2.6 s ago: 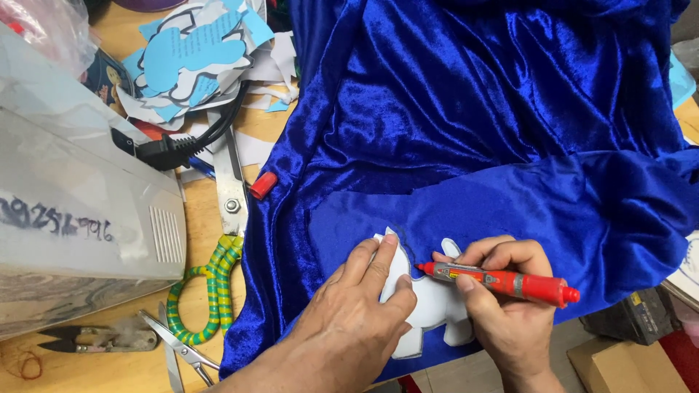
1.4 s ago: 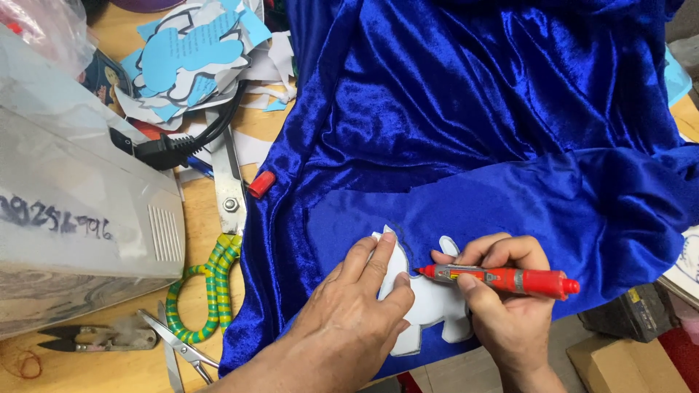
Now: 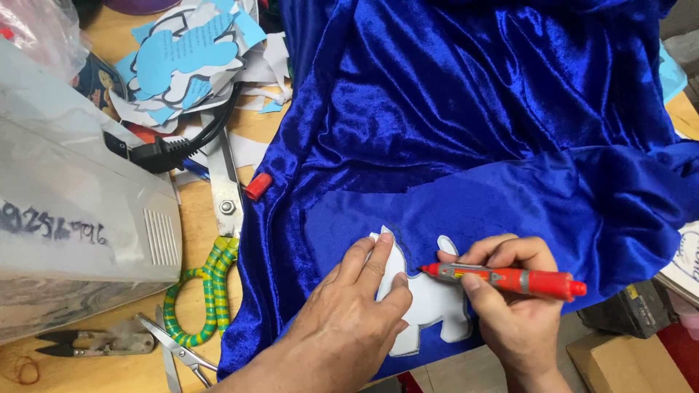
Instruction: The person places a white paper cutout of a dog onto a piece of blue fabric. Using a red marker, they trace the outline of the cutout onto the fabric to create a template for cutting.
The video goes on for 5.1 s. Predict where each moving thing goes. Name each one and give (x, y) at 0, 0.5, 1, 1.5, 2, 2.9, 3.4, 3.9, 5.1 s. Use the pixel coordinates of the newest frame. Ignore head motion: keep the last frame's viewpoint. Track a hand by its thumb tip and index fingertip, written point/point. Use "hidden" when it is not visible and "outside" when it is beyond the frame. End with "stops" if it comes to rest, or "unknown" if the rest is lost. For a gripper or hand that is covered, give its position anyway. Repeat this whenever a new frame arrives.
red marker: (502, 278) (506, 278) (502, 279) (514, 279) (512, 279) (520, 276) (515, 281) (523, 278) (529, 273)
left hand: (396, 324)/(400, 281) (392, 312)/(413, 282) (391, 310)/(414, 281) (393, 314)/(414, 281) (390, 313)/(413, 281) (394, 313)/(414, 282) (396, 321)/(424, 278) stops
right hand: (469, 273)/(494, 267) (472, 274)/(498, 268) (468, 275)/(493, 269) (480, 271)/(509, 267) (480, 272)/(505, 268) (488, 272)/(515, 264) (480, 273)/(505, 270) (487, 271)/(517, 265) (497, 267)/(525, 259)

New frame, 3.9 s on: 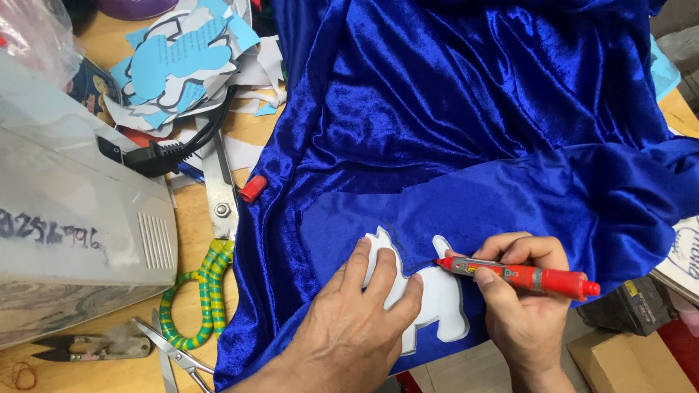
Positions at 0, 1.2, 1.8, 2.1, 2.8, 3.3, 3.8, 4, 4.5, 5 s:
red marker: (518, 276) (523, 271) (519, 257) (515, 257) (519, 255) (519, 255) (517, 254) stops
right hand: (482, 270)/(512, 264) (492, 266)/(519, 258) (485, 261)/(507, 249) (482, 261)/(505, 249) (486, 260)/(509, 245) (486, 258)/(510, 243) (483, 256)/(508, 244) (483, 257)/(505, 245) (479, 254)/(504, 242) (479, 251)/(505, 239)

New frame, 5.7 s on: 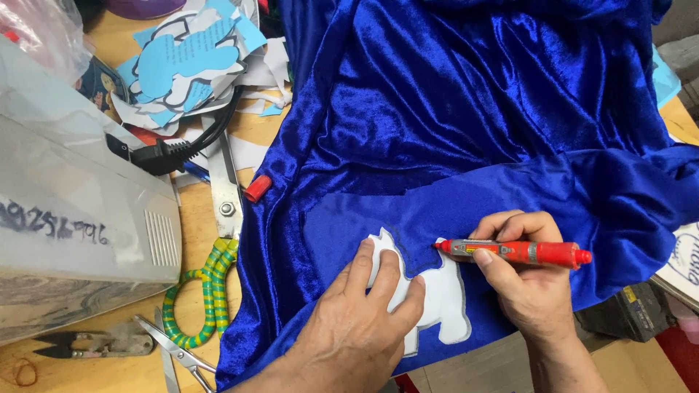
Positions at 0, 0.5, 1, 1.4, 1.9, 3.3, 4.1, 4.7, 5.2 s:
red marker: (512, 251) (514, 250) (530, 245) (524, 241) (524, 240) (518, 230) (527, 231) (540, 233) (536, 238)
left hand: (398, 323)/(421, 281) (398, 324)/(422, 282) (400, 325)/(424, 280) (424, 321)/(424, 303) (423, 349)/(456, 275) (435, 333)/(454, 280) (431, 334)/(452, 278) (426, 348)/(451, 280) (428, 344)/(450, 279)
right hand: (479, 250)/(506, 240) (481, 248)/(508, 238) (497, 241)/(526, 230) (496, 238)/(520, 228) (493, 239)/(518, 227) (487, 232)/(512, 221) (493, 230)/(519, 221) (505, 232)/(532, 223) (501, 236)/(528, 229)

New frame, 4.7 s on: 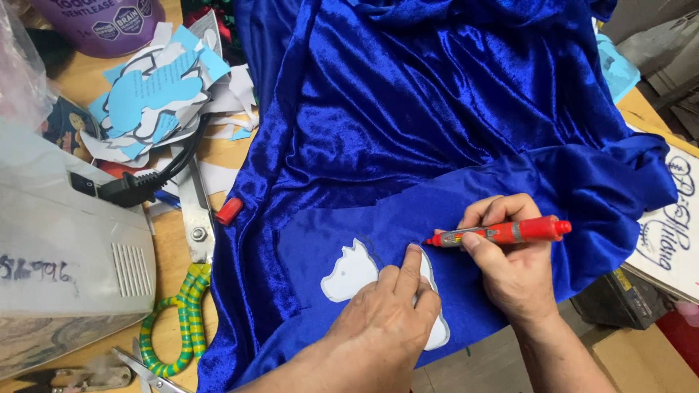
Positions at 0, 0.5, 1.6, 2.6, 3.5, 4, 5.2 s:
red marker: (498, 234) (495, 238) (500, 247) (514, 255) (513, 269) (515, 271) (522, 284)
left hand: (405, 356)/(424, 286) (407, 352)/(423, 285) (401, 323)/(423, 284) (407, 324)/(424, 282) (416, 326)/(427, 278) (413, 326)/(426, 279) (427, 326)/(428, 281)
right hand: (466, 235)/(490, 224) (463, 239)/(487, 231) (467, 246)/(493, 238) (481, 254)/(506, 246) (484, 263)/(509, 255) (484, 266)/(509, 258) (489, 277)/(514, 272)

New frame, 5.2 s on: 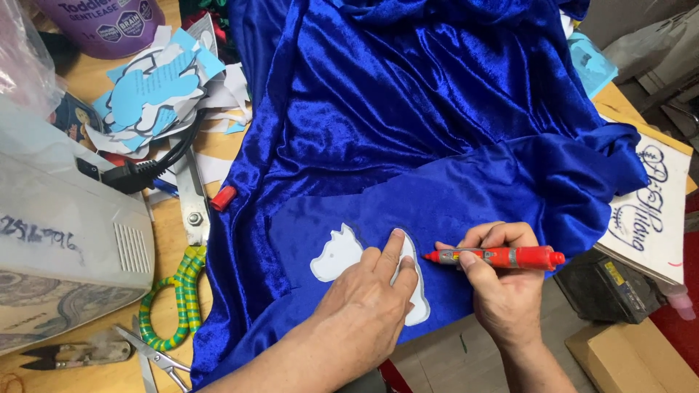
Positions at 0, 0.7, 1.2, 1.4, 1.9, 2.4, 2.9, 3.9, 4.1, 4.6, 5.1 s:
red marker: (494, 258) (497, 258) (497, 259) (492, 258) (505, 266) (497, 271) (507, 281) (501, 285) stops
right hand: (464, 253)/(487, 246) (469, 257)/(489, 249) (469, 256)/(489, 249) (463, 254)/(485, 248) (475, 262)/(497, 254) (466, 264)/(489, 260) (476, 273)/(504, 269) (472, 277)/(497, 273) (476, 280)/(499, 274) (476, 282)/(499, 274) (477, 287)/(495, 278)

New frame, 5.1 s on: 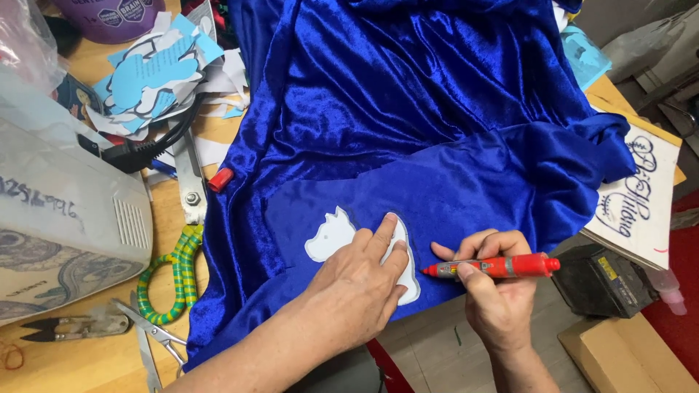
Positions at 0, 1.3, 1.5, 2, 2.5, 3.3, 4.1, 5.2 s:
red marker: (490, 267) (493, 269) (490, 269) (491, 270) (494, 277) (496, 285) (495, 301) (500, 307)
left hand: (402, 288)/(402, 246) (403, 289)/(403, 246) (402, 289)/(403, 246) (403, 290)/(402, 247) (404, 292)/(403, 246) (405, 293)/(402, 245) (405, 298)/(402, 246) (398, 311)/(402, 248)
right hand: (465, 265)/(483, 257) (468, 268)/(488, 263) (461, 266)/(481, 261) (463, 269)/(482, 264) (467, 273)/(485, 268) (471, 282)/(488, 277) (467, 297)/(485, 293) (473, 302)/(493, 298)

